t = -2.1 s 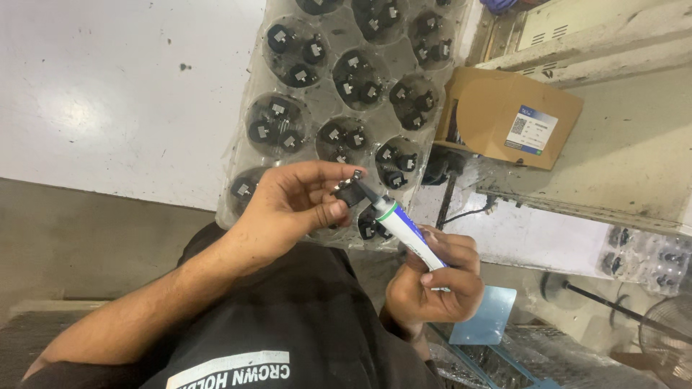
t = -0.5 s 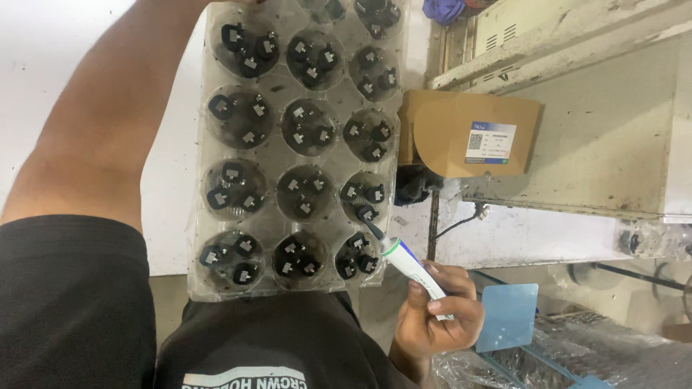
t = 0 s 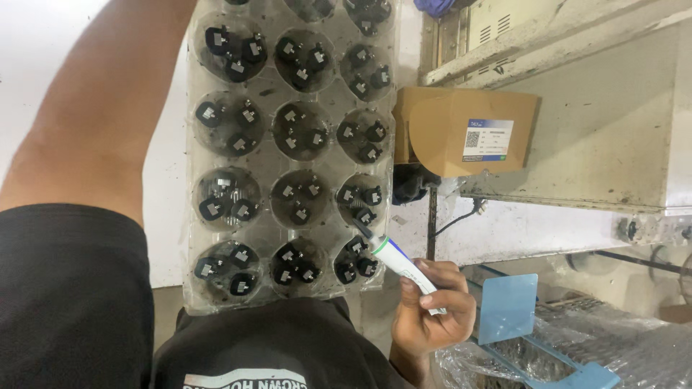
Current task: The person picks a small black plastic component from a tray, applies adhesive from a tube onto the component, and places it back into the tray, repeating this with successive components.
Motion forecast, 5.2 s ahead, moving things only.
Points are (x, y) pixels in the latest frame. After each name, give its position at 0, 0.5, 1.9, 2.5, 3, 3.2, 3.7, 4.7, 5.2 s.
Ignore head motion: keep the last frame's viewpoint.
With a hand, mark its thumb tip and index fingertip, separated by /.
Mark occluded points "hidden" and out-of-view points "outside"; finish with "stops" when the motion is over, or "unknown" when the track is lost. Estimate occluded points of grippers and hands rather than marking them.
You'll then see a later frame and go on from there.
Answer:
white and blue adhesive tube: (402, 266) (409, 275) (353, 319) (356, 313) (352, 315) (359, 305) (361, 310) (394, 284) (412, 261)
small black plastic component: hidden hidden (259, 283) (266, 275) (267, 269) (273, 272) (287, 281) hidden hidden
right hand: (406, 275)/(429, 293) (416, 287)/(435, 303) (359, 318)/(387, 356) (366, 312)/(391, 351) (357, 313)/(385, 350) (364, 312)/(393, 341) (368, 311)/(394, 347) (396, 293)/(423, 316) (416, 272)/(438, 291)

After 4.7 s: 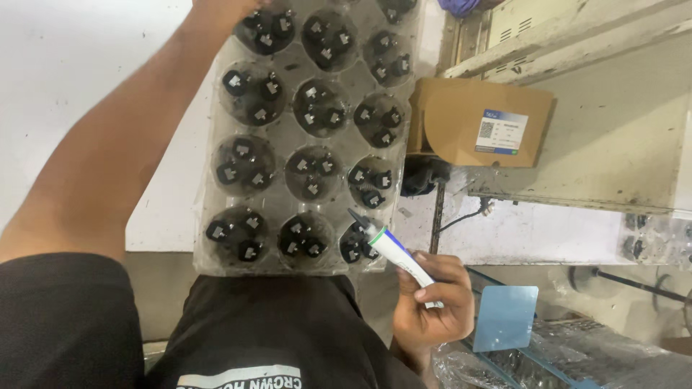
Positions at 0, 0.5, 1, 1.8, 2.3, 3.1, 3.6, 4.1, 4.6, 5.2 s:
white and blue adhesive tube: (398, 255) (417, 238) (416, 240) (404, 235) (365, 270) (370, 302) (377, 298) (369, 289) (378, 280) (375, 273)
small black plastic component: hidden hidden hidden (286, 98) (273, 224) (305, 249) (309, 241) (309, 236) (319, 237) (317, 235)
right hand: (399, 264)/(424, 287) (420, 249)/(440, 268) (421, 250)/(439, 270) (413, 247)/(431, 258) (371, 277)/(400, 294) (383, 306)/(396, 337) (390, 301)/(401, 332) (379, 290)/(394, 323) (384, 281)/(405, 312) (378, 278)/(401, 308)

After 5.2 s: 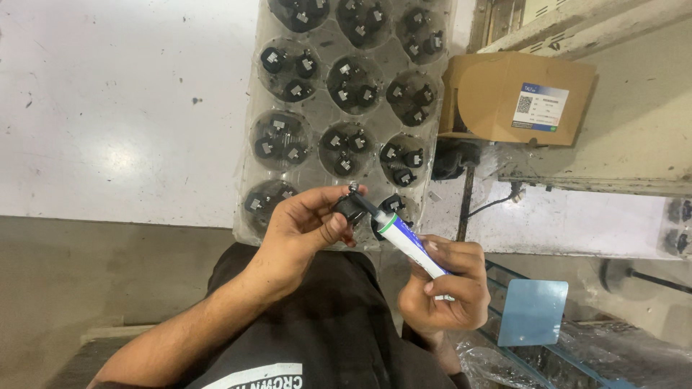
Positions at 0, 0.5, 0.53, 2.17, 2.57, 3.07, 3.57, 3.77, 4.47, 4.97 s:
white and blue adhesive tube: (409, 243) (416, 230) (420, 225) (501, 240) (460, 218) (414, 246) (405, 247) (399, 245) (402, 245) (422, 245)
small black plastic component: (349, 206) (356, 196) (356, 191) hidden hidden hidden hidden hidden hidden hidden
small black plastic component: hidden hidden hidden outside (356, 134) (333, 177) (325, 190) (326, 192) (327, 192) (343, 199)
left hand: (341, 219)/(352, 192) (344, 202)/(360, 182) (345, 198)/(357, 176) outside (354, 149)/(352, 116) (348, 200)/(340, 152) (335, 209)/(331, 162) (333, 210)/(332, 164) (332, 217)/(334, 167) (345, 218)/(352, 174)
right hand: (413, 248)/(436, 277) (424, 234)/(450, 264) (428, 232)/(455, 261) (502, 249)/(524, 270) (467, 231)/(485, 239) (417, 248)/(453, 275) (406, 251)/(438, 278) (399, 247)/(428, 275) (410, 243)/(431, 276) (420, 247)/(450, 276)

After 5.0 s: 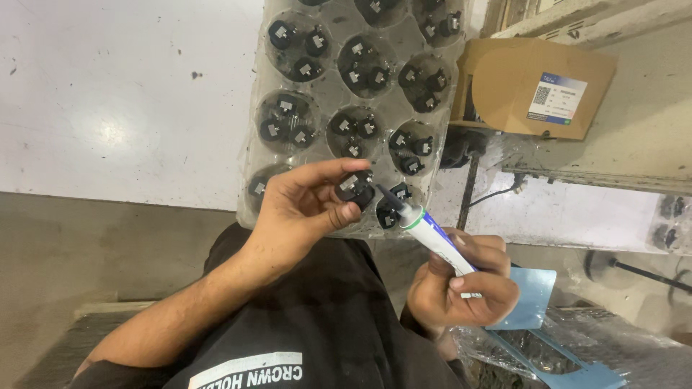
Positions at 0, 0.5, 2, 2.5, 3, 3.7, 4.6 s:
white and blue adhesive tube: (435, 239) (423, 228) (503, 222) (506, 223) (498, 227) (443, 228) (421, 234)
small black plastic component: hidden hidden hidden hidden hidden (376, 159) (356, 174)
right hand: (433, 241)/(463, 271) (427, 228)/(451, 262) (501, 227)/(526, 250) (506, 231)/(528, 252) (499, 233)/(520, 251) (449, 229)/(479, 257) (431, 237)/(449, 268)

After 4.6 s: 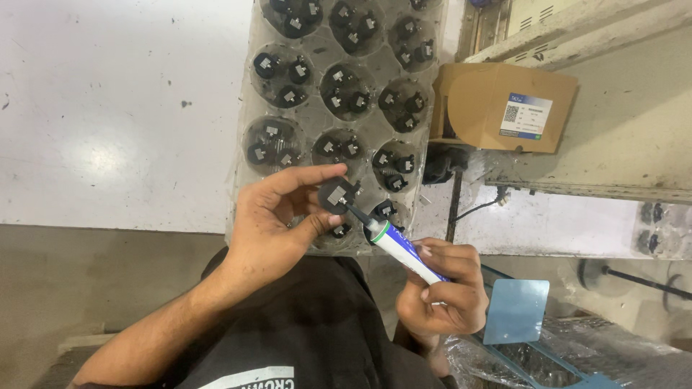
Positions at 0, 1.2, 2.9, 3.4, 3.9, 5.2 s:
white and blue adhesive tube: (402, 251) (411, 247) (494, 230) (494, 224) (512, 232) (413, 263)
small black plastic component: (336, 196) (351, 209) hidden hidden hidden hidden
left hand: (334, 219)/(344, 171) (343, 222)/(355, 196) unknown
right hand: (412, 253)/(430, 283) (415, 247)/(435, 280) (496, 236)/(517, 256) (496, 232)/(518, 249) (515, 238)/(533, 253) (416, 264)/(446, 292)

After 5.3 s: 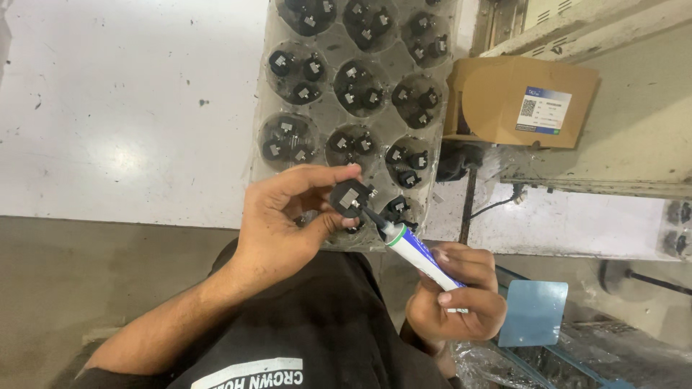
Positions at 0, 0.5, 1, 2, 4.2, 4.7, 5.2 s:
white and blue adhesive tube: (418, 256) (409, 251) (410, 244) (431, 237) (558, 247) (556, 245) (562, 261)
small black plastic component: (349, 198) (343, 194) (341, 184) (370, 199) hidden hidden hidden
left hand: (342, 216)/(357, 172) (336, 214)/(352, 168) (331, 208)/(348, 160) (363, 214)/(377, 185) unknown
right hand: (424, 256)/(453, 286) (418, 248)/(440, 282) (417, 242)/(440, 276) (435, 239)/(461, 273) (560, 253)/(579, 276) (561, 253)/(580, 276) (570, 270)/(584, 289)

